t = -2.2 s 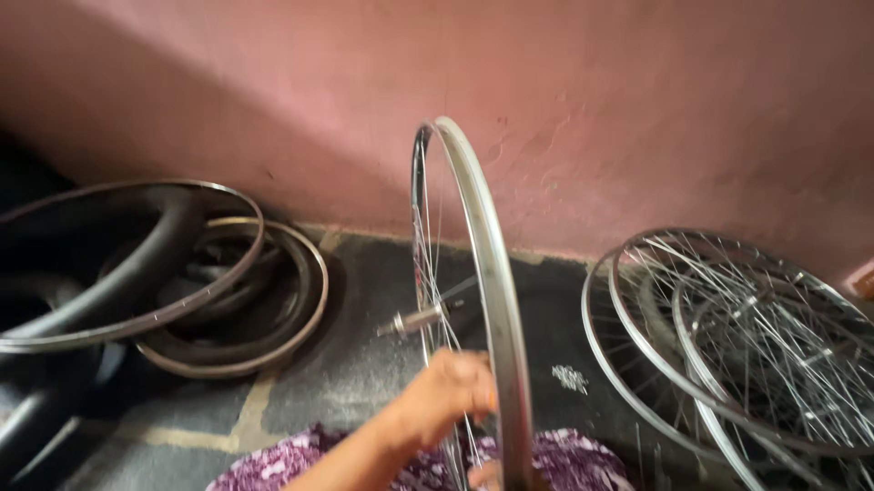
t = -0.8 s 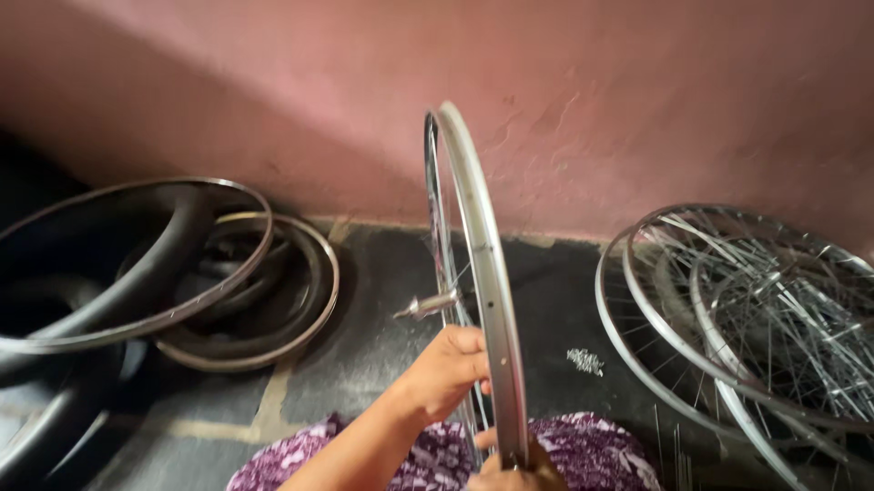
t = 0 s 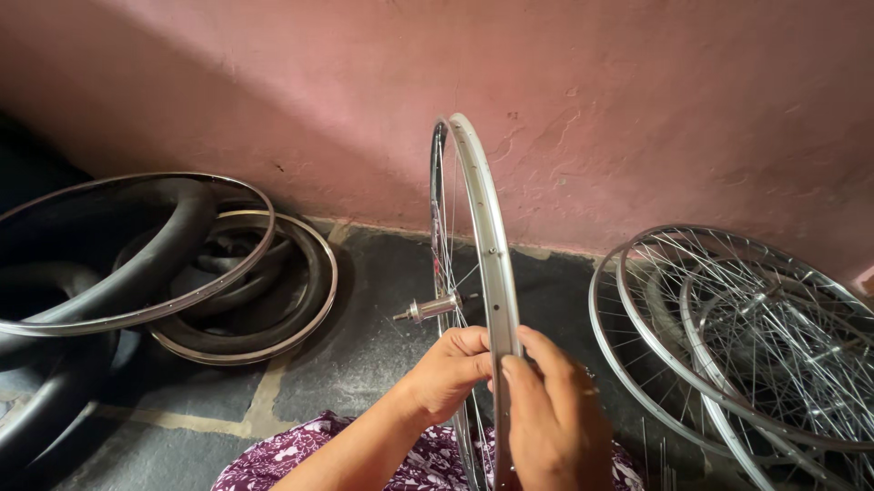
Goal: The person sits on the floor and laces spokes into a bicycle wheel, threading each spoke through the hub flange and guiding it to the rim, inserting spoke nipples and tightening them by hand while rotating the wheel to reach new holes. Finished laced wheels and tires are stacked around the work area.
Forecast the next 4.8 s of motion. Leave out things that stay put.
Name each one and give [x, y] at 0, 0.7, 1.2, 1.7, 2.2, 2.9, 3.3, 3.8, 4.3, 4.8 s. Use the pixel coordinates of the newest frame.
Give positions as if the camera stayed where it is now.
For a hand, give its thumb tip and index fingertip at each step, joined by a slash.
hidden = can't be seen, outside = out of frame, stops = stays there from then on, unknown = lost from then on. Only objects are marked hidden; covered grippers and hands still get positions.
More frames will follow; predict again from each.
right hand: [513, 373]/[512, 356] [503, 372]/[509, 356] [535, 368]/[542, 356] [524, 365]/[531, 354] [521, 362]/[527, 350] [523, 362]/[528, 352] [516, 384]/[515, 362] [527, 397]/[516, 363] [524, 448]/[552, 418] [527, 456]/[560, 424]

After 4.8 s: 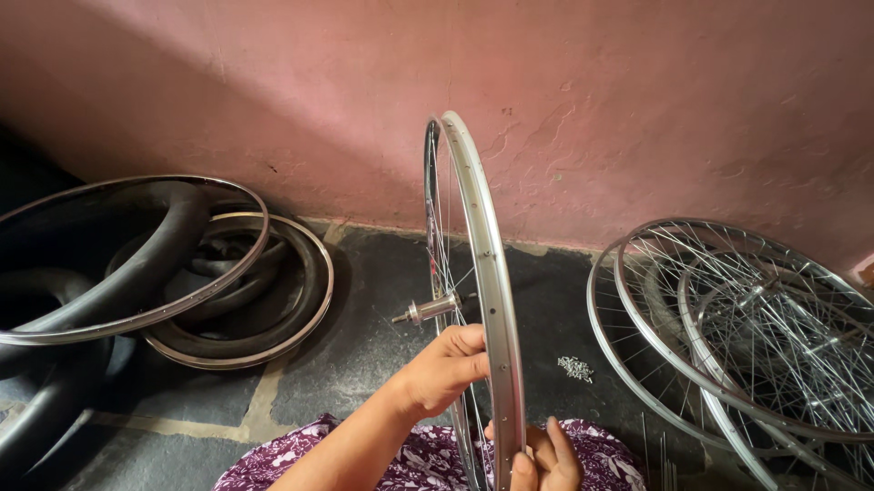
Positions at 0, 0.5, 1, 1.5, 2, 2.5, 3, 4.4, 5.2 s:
partly laced silver bicycle wheel: [471, 303] [470, 302] [476, 301] [473, 297] [410, 273] [421, 272] [436, 273] [434, 300] [414, 307]
thin steel spoke: hidden hidden hidden hidden hidden hidden [441, 312] [450, 251] [464, 333]
left hand: [497, 362]/[510, 362] [499, 359]/[512, 363] [505, 366]/[511, 362] [481, 374]/[480, 318] [311, 335]/[335, 281] [317, 331]/[343, 279] [343, 322]/[369, 274] [373, 427]/[380, 384] [323, 428]/[348, 388]
right hand: [527, 455]/[559, 422] [526, 457]/[557, 424] [530, 455]/[558, 423] [488, 433]/[527, 389] [444, 390]/[440, 369] [440, 364]/[434, 340] [422, 339]/[415, 323] [449, 269]/[442, 262] [486, 350]/[486, 336]

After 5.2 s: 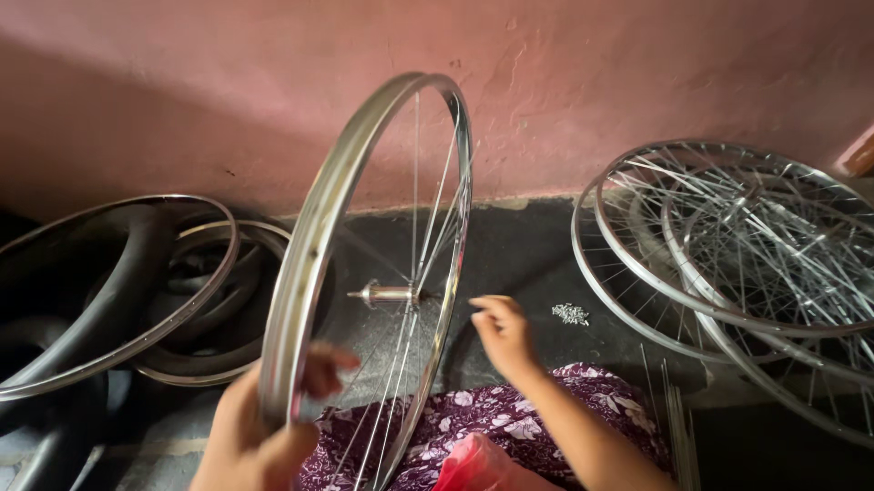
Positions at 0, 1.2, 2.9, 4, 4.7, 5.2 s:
partly laced silver bicycle wheel: [380, 289] [383, 249] [446, 269] stops
thin steel spoke: [451, 301] [483, 217] [466, 379] [465, 379] [460, 386] [470, 391]
left hand: [305, 428]/[325, 384] [298, 361]/[323, 299] [486, 325]/[494, 331] [481, 320]/[485, 323] [479, 325]/[482, 334] [475, 331]/[478, 344]
right hand: [476, 313]/[473, 300] [588, 302]/[590, 302] unknown

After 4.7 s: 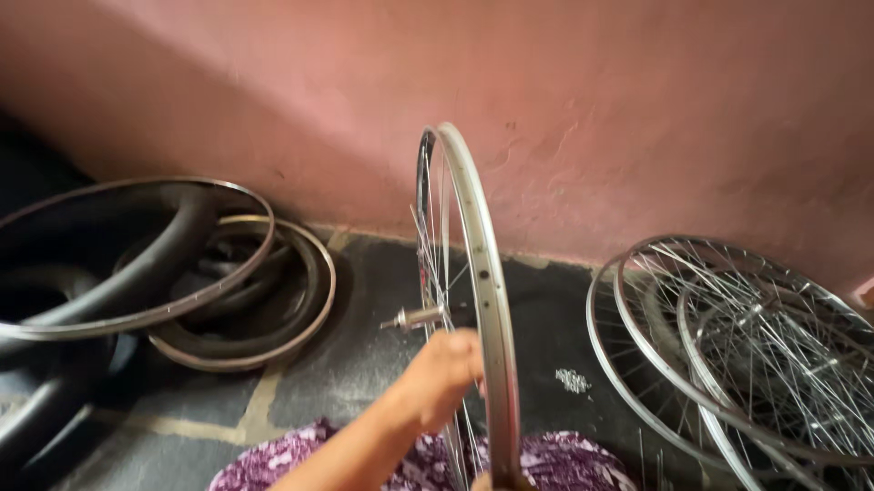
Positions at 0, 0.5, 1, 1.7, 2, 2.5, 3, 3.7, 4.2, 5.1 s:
left hand: [498, 367]/[498, 376] [494, 371]/[493, 385] [496, 362]/[497, 371] [499, 358]/[504, 367] [503, 345]/[509, 348] [512, 343]/[515, 348] [505, 335]/[515, 339] [502, 348]/[515, 336] stops
right hand: [466, 472]/[461, 452] [465, 480]/[460, 459] [464, 484]/[458, 461] [578, 450]/[569, 428] [543, 362]/[553, 344] [524, 350]/[522, 335] [519, 350]/[518, 330] [523, 381]/[511, 343] [522, 386]/[510, 349] [524, 393]/[513, 351]

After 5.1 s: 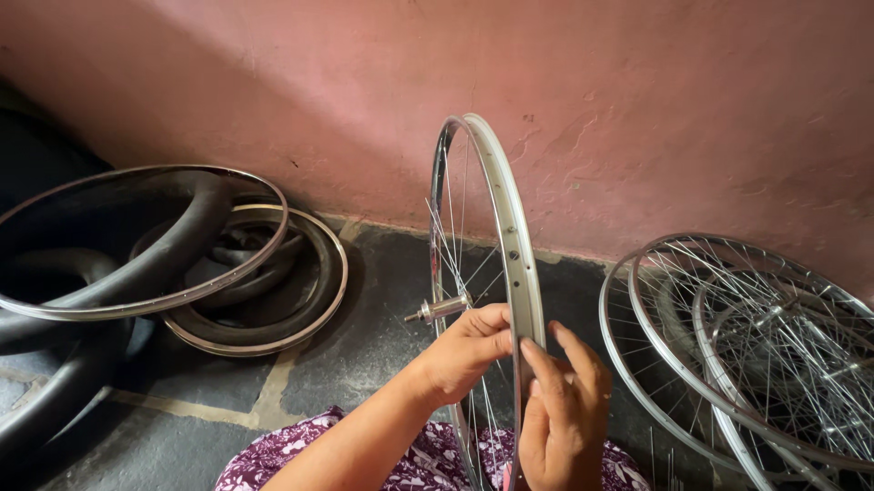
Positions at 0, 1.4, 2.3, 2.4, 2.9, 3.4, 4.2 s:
partly laced silver bicycle wheel: [483, 306] [484, 301] [432, 278] [432, 279] [452, 294] [446, 296] [431, 310]
thin steel spoke: hidden hidden [528, 286] [477, 282] [422, 285] [437, 271] [416, 327]
left hand: [516, 336]/[532, 329] [483, 328]/[503, 306] [321, 323]/[350, 272] [324, 333]/[355, 279] [352, 376]/[385, 323] [347, 391]/[377, 324] [412, 304]/[420, 255]
right hand: [541, 386]/[531, 343] [514, 406]/[569, 361] [515, 273]/[513, 265] [493, 269]/[491, 262] [431, 298]/[427, 284] [450, 280]/[458, 279] [431, 300]/[424, 291]

